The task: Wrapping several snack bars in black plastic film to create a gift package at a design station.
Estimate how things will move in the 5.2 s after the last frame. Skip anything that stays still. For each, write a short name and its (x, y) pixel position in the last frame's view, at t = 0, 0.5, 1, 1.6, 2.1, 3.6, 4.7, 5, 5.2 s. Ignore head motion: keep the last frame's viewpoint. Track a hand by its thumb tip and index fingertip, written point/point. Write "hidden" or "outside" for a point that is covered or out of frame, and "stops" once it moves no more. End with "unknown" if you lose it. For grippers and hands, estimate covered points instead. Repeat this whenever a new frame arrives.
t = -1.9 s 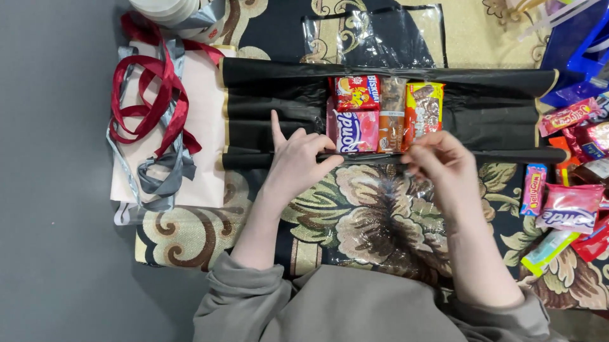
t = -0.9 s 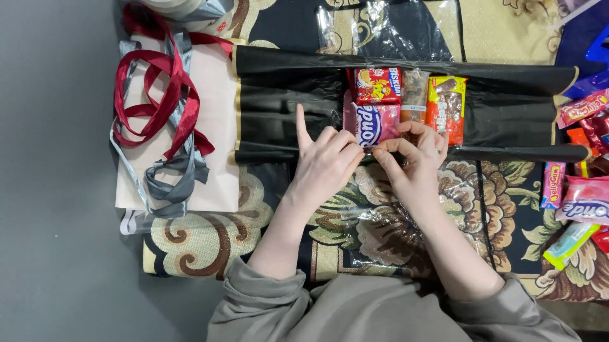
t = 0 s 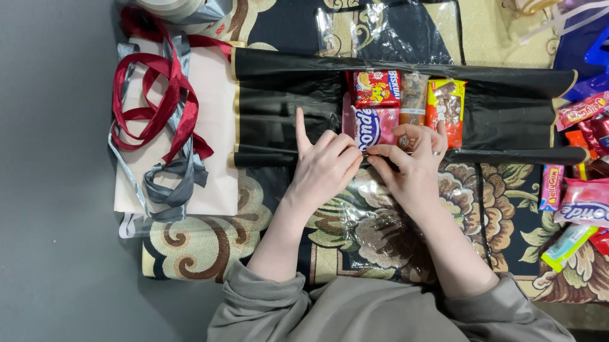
black gold-edged wrap with snack packs: (400, 111) (401, 110) (403, 107) (407, 111) (405, 113) (401, 120) (403, 122) (403, 123) (403, 127)
left hand: (362, 152)/(357, 155) (360, 151)/(354, 156) (362, 150)/(355, 158) (379, 138)/(381, 108) (401, 140)/(386, 77) (326, 102)/(337, 76) (344, 76)/(350, 77) (382, 90)/(376, 62) (390, 122)/(385, 78)
right hand: (369, 155)/(374, 149) (370, 157)/(373, 147) (370, 159)/(379, 148) (397, 147)/(407, 110) (405, 111)/(411, 73) (475, 96)/(470, 67) (473, 74)/(469, 73) (476, 89)/(452, 73) (475, 87)/(459, 86)

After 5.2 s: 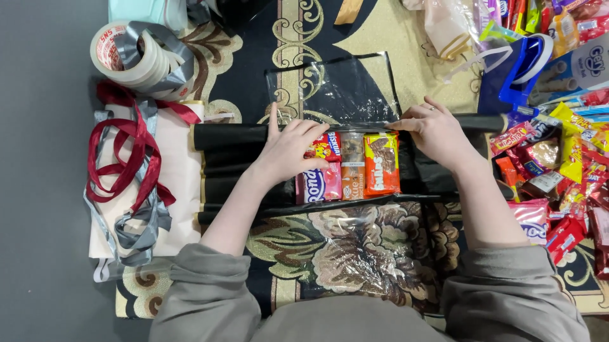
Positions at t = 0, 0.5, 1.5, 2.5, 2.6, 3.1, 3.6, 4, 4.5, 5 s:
pink Ronde snack packet: (530, 222) (530, 222) (530, 222) (530, 222) (530, 222) (530, 222) (530, 222) (530, 222) (532, 217) outside
yellow snack bar: (569, 154) (569, 154) (569, 154) hidden hidden outside (511, 152) outside outside outside
left hand: (331, 164)/(326, 127) (335, 166)/(327, 129) (368, 135)/(370, 129) (368, 132)/(367, 128) (368, 133)/(368, 126) (368, 132)/(369, 126) (369, 130)/(365, 132) stops
right hand: (406, 129)/(394, 128) (418, 129)/(417, 129) (399, 151)/(389, 132) (530, 142)/(541, 133) (530, 160)/(559, 132) (591, 176)/outside (537, 171)/(532, 153) outside (523, 217)/(538, 217) (596, 193)/(605, 189)

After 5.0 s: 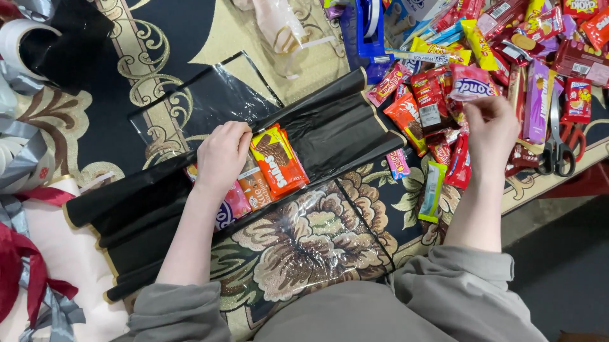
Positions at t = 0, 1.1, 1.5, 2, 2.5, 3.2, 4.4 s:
small pink and blue JellyGum packet: (398, 163) (376, 106) (311, 122) (303, 117) (289, 125) (290, 123) hidden
left hand: (249, 134)/(249, 136) (249, 132)/(250, 137) (271, 123)/(270, 122) (266, 118)/(269, 115) (263, 118)/(268, 113) (262, 142)/(249, 119) (262, 144)/(253, 122)
right hand: (465, 109)/(469, 104) (389, 100)/(389, 105) (322, 120)/(321, 115) (308, 116)/(304, 116) (297, 126)/(295, 120) (288, 125)/(289, 118) (281, 130)/(285, 123)

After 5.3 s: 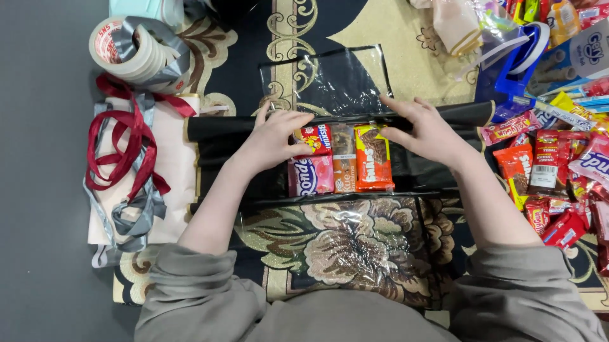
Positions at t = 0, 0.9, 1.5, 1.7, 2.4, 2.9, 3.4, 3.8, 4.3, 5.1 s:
black gold-edged wrap with snack packs: (340, 160) (337, 160) (338, 168) (349, 180) (348, 165) (346, 166) (346, 166) (346, 166) (344, 163) (337, 167)
clear cellophane sheet with black border: (338, 190) (347, 184) (347, 182) (348, 132) (345, 124) (342, 117) (335, 163) (338, 167) (345, 171) (330, 169)
left hand: (315, 150)/(312, 119) (312, 219)/(322, 221) (358, 186)/(347, 118) (362, 197)/(363, 139) (368, 175)/(357, 123) (286, 278)/(250, 178) (236, 205)/(221, 188) (274, 221)/(271, 201) (334, 234)/(317, 206) (322, 203)/(303, 184)
right hand: (380, 134)/(379, 102) (397, 96)/(397, 90) (374, 120)/(376, 111) (388, 99)/(393, 96) unknown

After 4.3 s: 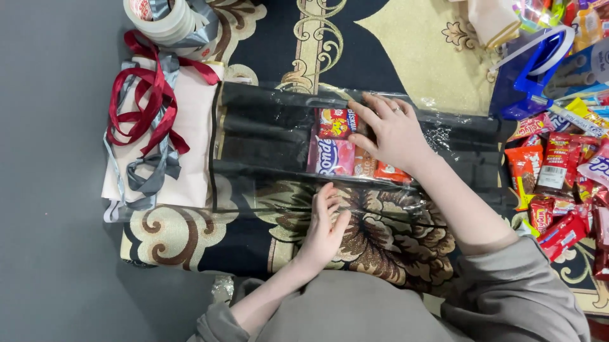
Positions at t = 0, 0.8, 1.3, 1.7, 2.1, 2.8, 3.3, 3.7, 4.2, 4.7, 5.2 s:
clear cellophane sheet with black border: (360, 157) (345, 152) (342, 146) (343, 147) (349, 142) (357, 137) (343, 143) (342, 143) (344, 143) (343, 144) (352, 144)
left hand: (347, 212)/(332, 185) (338, 181)/(319, 163) (328, 166)/(316, 154) (318, 167)/(319, 160) (373, 204)/(372, 182) (424, 219)/(435, 196) (390, 129)/(387, 108) (392, 132)/(391, 113) (392, 133)/(393, 114) (393, 137)/(391, 117) (401, 135)/(401, 100)
right hand: (349, 138)/(349, 103) (381, 101)/(365, 98) (379, 97)/(363, 100) (376, 96)/(361, 104) (503, 133)/(485, 128) (435, 203)/(430, 177) (416, 190)/(414, 167) (416, 183)/(415, 160) (416, 180)/(411, 153) (406, 183)/(410, 154) (524, 202)/(512, 205)

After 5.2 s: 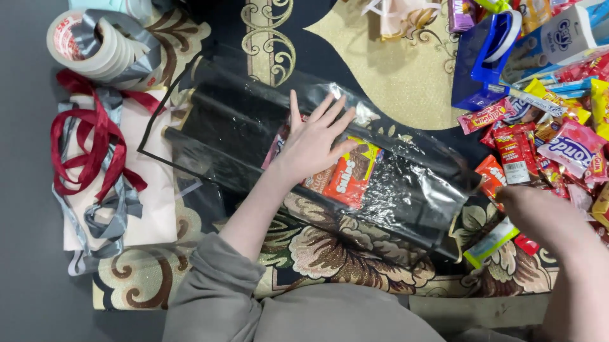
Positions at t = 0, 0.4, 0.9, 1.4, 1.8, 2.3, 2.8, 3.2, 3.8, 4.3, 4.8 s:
black gold-edged wrap with snack packs: (320, 163) (307, 168) (307, 165) (301, 165) (300, 162) (304, 158) (307, 163) (293, 155) (295, 218) (318, 210) (322, 166)
clear cellophane sheet with black border: (312, 160) (305, 162) (306, 161) (301, 162) (301, 159) (304, 156) (305, 161) (293, 150) (296, 214) (323, 203) (328, 160)
left hand: (358, 144)/(355, 108) (314, 218)/(290, 187) (285, 196)/(283, 190) (292, 192)/(281, 186) (281, 187)/(281, 182) (278, 189)/(280, 182) (270, 190)/(280, 176) (253, 170)/(285, 155) (283, 146)/(312, 141) (308, 180)/(316, 171) (320, 210)/(321, 131)
right hand: (489, 195)/(480, 197) (328, 138)/(316, 113) (323, 116)/(308, 114) (321, 126)/(308, 106) (323, 115)/(315, 108) (327, 114)/(337, 110) (320, 113)/(332, 117) (323, 185)/(333, 157) (323, 249)/(321, 223) (354, 251)/(336, 222) (318, 216)/(322, 171)

